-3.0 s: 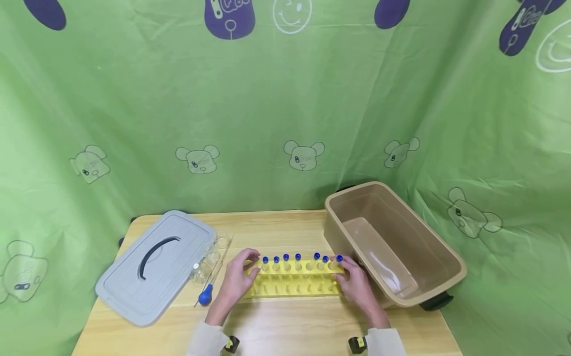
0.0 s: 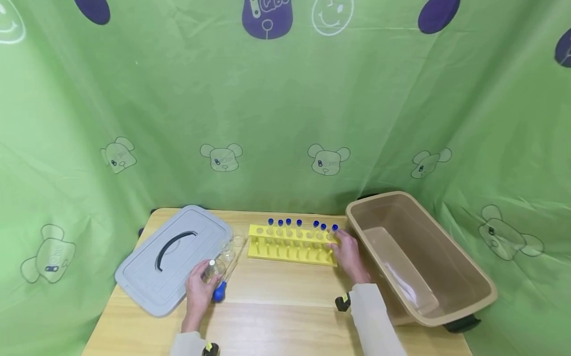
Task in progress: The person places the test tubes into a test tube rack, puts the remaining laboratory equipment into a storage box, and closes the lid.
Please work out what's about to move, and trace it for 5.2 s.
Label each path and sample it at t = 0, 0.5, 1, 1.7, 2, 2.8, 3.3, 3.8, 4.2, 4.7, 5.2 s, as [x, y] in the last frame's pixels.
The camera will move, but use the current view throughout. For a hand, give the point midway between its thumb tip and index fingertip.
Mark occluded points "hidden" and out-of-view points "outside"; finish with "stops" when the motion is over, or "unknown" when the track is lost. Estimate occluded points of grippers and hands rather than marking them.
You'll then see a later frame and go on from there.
yellow test tube rack: [293, 244] [288, 230] [287, 225] [285, 221] [285, 221] stops
blue-capped test tube: [270, 228] [268, 217] [266, 212] [265, 207] stops
brown plastic storage box: [415, 259] [415, 259] [415, 259] [415, 259] [415, 259] [415, 259] [415, 259] [413, 259] [414, 259] [411, 266] [402, 275]
right hand: [342, 238] [337, 225] [334, 219] [333, 214] [339, 211] [368, 228] [434, 258] [476, 289] [478, 300] [487, 304] [486, 299]

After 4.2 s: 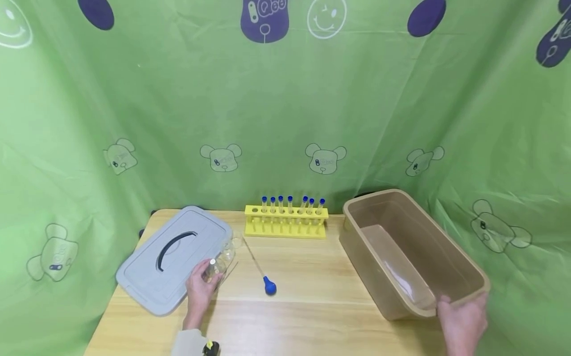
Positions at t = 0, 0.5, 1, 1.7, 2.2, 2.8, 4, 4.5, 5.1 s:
brown plastic storage box: [410, 254] [408, 261] [399, 271] [383, 276] [368, 275] [338, 274] [308, 267] [304, 266] [302, 267]
glass alcohol lamp: [216, 267] [216, 267] [216, 268] [215, 267] [215, 267] [215, 268] [208, 270] [197, 256] [232, 236]
left hand: [231, 266] [231, 266] [231, 266] [231, 266] [231, 266] [231, 266] [226, 267] [218, 254] [253, 236]
right hand: [471, 292] [480, 295] [479, 291] [467, 282] [448, 274] [415, 262] [380, 247] [377, 246] [380, 257]

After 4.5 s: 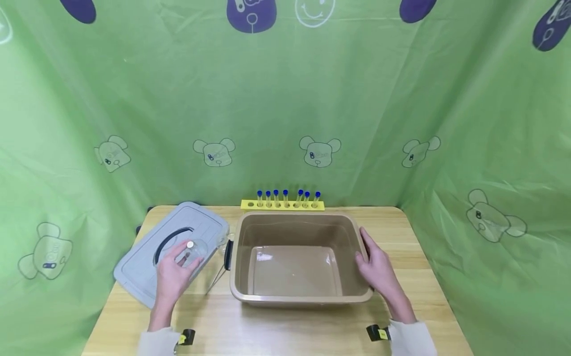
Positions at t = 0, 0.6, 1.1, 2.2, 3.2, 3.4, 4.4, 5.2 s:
glass alcohol lamp: [193, 252] [226, 231] [274, 237] [314, 243] [330, 258] stops
left hand: [213, 250] [247, 231] [292, 240] [330, 246] [344, 258] [343, 256] [337, 236] [246, 211]
right hand: [372, 239] [375, 249] [376, 255] stops

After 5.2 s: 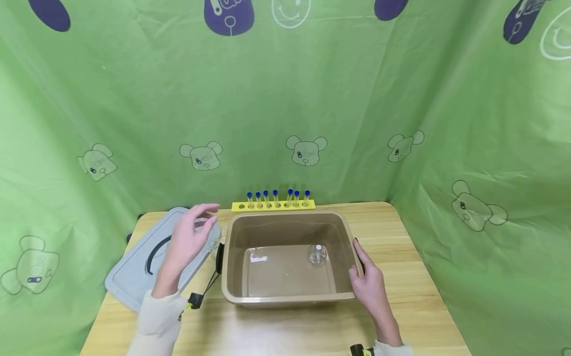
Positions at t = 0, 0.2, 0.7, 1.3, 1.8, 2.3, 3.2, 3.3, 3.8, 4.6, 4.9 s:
metal tweezers: [211, 283] [211, 283] [211, 283] [214, 278] [214, 277] [208, 272] [190, 241] [195, 236] [233, 210] [292, 226] [294, 233]
left hand: [233, 213] [221, 226] [223, 266] [231, 274] [229, 276] [221, 274] [205, 244] [210, 237] [252, 212] [301, 226] [299, 233]

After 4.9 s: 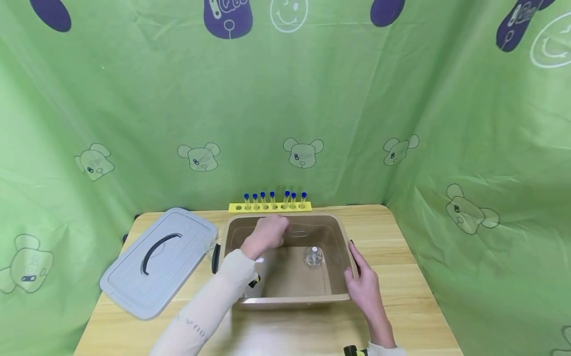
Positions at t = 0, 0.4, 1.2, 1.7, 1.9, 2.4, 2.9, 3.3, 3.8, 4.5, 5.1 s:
metal tweezers: [290, 234] [295, 244] [297, 255] [296, 258] [296, 258] [293, 258] [279, 258] stops
left hand: [296, 234] [297, 241] [300, 251] [300, 253] [300, 253] [300, 250] [292, 244] [280, 228] [222, 231] [230, 272] [239, 275]

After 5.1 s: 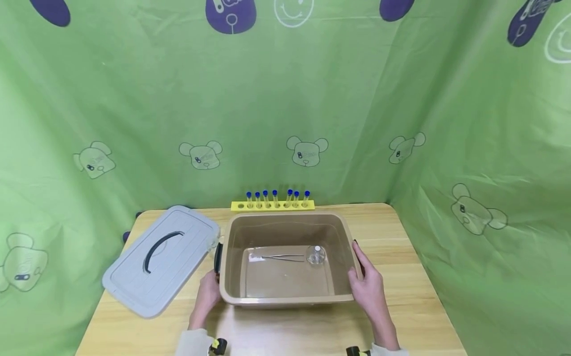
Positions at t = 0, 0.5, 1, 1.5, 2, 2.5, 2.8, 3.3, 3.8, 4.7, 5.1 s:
glass dropper with blue bulb: hidden hidden hidden [225, 302] [220, 296] [206, 273] [196, 265] [207, 235] [247, 224] [288, 248] [290, 250]
left hand: [242, 274] [244, 280] [243, 279] [241, 279] [237, 281] [221, 279] [212, 273] [221, 248] [260, 233] [281, 246] [282, 245]

